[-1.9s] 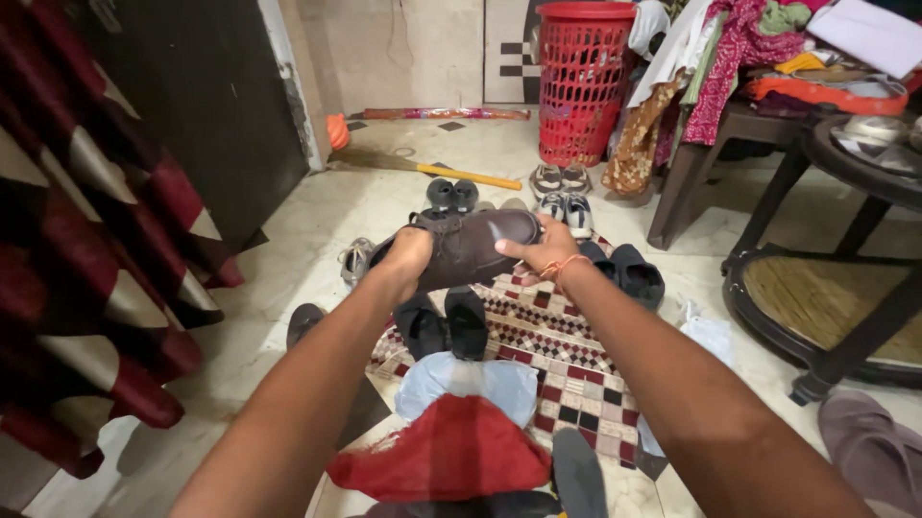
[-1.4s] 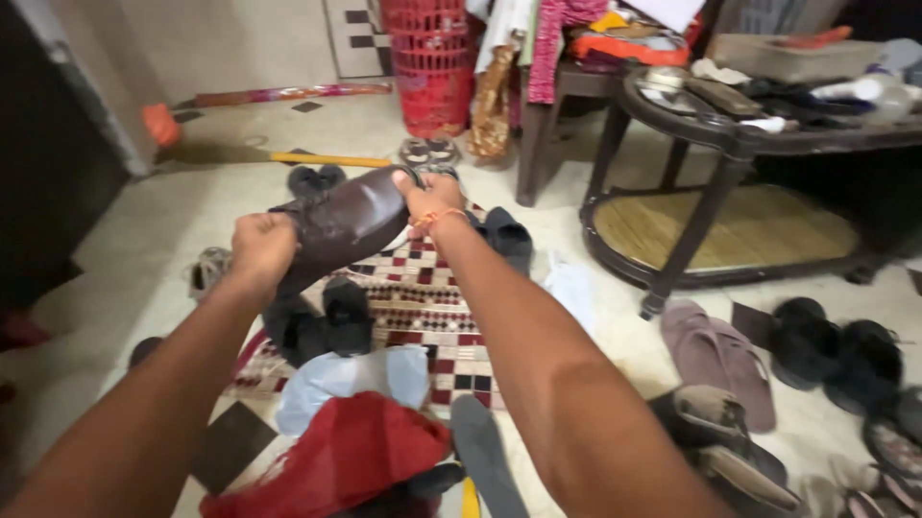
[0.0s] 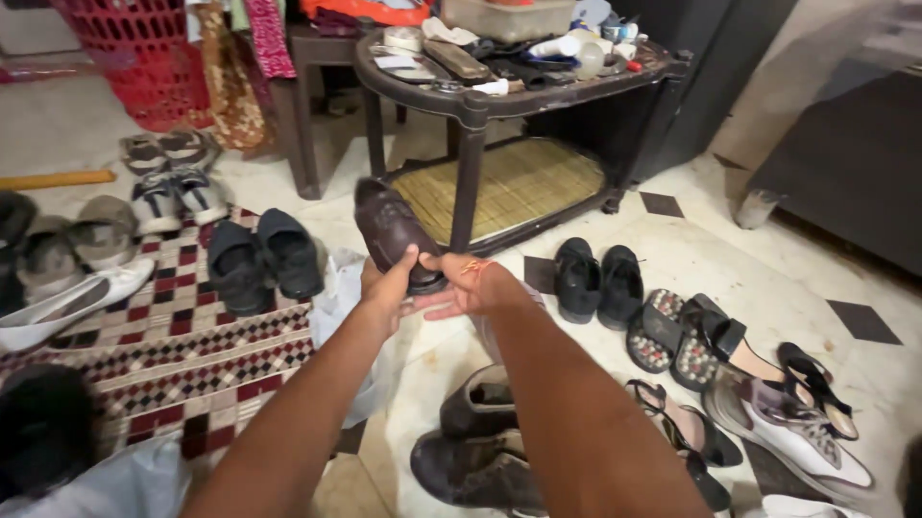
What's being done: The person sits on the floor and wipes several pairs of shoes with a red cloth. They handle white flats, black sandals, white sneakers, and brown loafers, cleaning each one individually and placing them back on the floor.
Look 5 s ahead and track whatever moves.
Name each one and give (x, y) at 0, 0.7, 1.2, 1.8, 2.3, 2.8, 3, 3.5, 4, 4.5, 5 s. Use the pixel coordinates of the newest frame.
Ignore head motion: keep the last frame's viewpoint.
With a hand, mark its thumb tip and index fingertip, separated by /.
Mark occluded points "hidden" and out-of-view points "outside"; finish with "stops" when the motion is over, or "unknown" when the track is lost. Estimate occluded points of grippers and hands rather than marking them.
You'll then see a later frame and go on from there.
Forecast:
brown leather lace-up shoe: (395, 235) (443, 306) (397, 334) stops
brown leather lace-up shoe: outside outside outside outside outside outside outside outside outside outside (69, 350)
left hand: (414, 248)/(395, 250) (452, 327)/(438, 314) (338, 307)/(341, 311) outside outside outside outside outside outside/(5, 385) outside (77, 381)/(111, 346)
right hand: (418, 260)/(414, 274) (469, 358)/(477, 364) (413, 330)/(403, 304) (220, 383)/(202, 357) (143, 476)/(126, 460) outside outside outside outside outside outside

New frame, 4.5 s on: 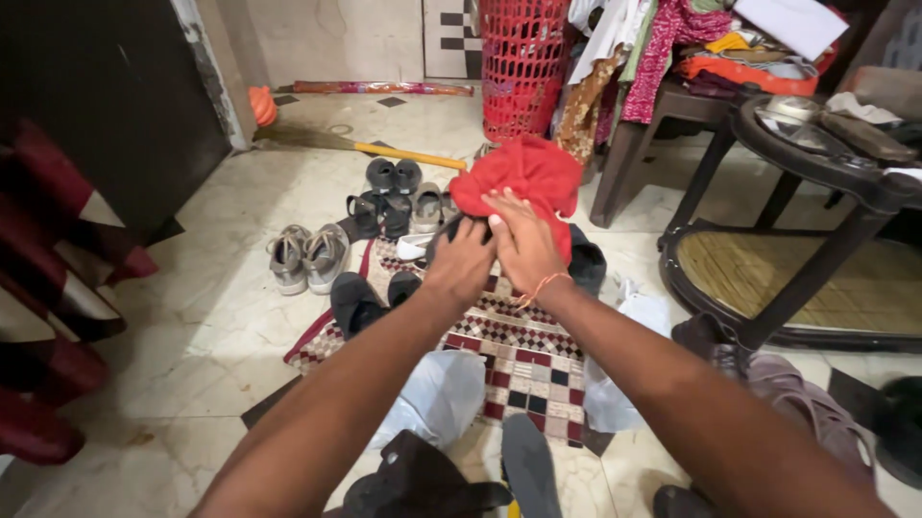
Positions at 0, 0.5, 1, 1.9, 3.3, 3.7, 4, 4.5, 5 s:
red cloth: (524, 183) (510, 229) (480, 228) (520, 188) (500, 162) (461, 202) (449, 203) (528, 180) (543, 177)
brown leather lace-up shoe: (468, 235) (558, 262) (567, 260) (496, 231) (509, 253) (475, 196) (452, 192) (526, 227) (525, 222)
left hand: (483, 269)/(501, 235) (515, 285)/(536, 272) (517, 291)/(534, 273) (469, 263)/(485, 246) (505, 267)/(507, 243) (476, 225)/(479, 204) (458, 220)/(458, 203) (505, 287)/(520, 253) (487, 255)/(508, 239)
right hand: (497, 220)/(489, 199) (474, 233)/(471, 233) (490, 219)/(490, 216) (517, 201)/(536, 169) (539, 163)/(560, 134) (476, 229)/(478, 199) (458, 242)/(471, 207) (558, 181)/(563, 161) (580, 187)/(582, 173)

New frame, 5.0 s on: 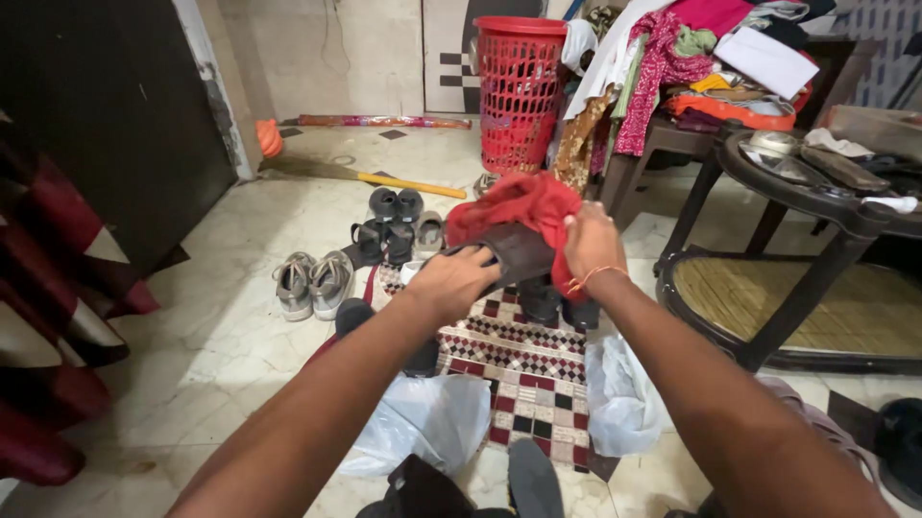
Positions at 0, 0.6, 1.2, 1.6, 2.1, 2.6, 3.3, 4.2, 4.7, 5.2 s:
red cloth: (524, 213) (509, 220) (440, 413) (397, 421) (397, 421) (397, 421) hidden hidden hidden hidden
brown leather lace-up shoe: (511, 253) (513, 246) (396, 207) (452, 215) (518, 253) (545, 260) (566, 257) (750, 288) (868, 331) outside
left hand: (471, 289)/(493, 273) (495, 291)/(500, 261) (410, 225)/(391, 206) (457, 249)/(447, 221) (471, 304)/(490, 279) (489, 269)/(483, 249) (495, 212)/(476, 228) (701, 235)/(671, 235) (844, 268)/(804, 267) (908, 328)/(839, 317)
right hand: (564, 220)/(566, 206) (526, 220)/(524, 204) (427, 396)/(433, 398) (482, 307)/(474, 301) (590, 212)/(583, 225) (604, 218)/(601, 222) (676, 251)/(659, 269) (886, 316)/(851, 331) outside outside

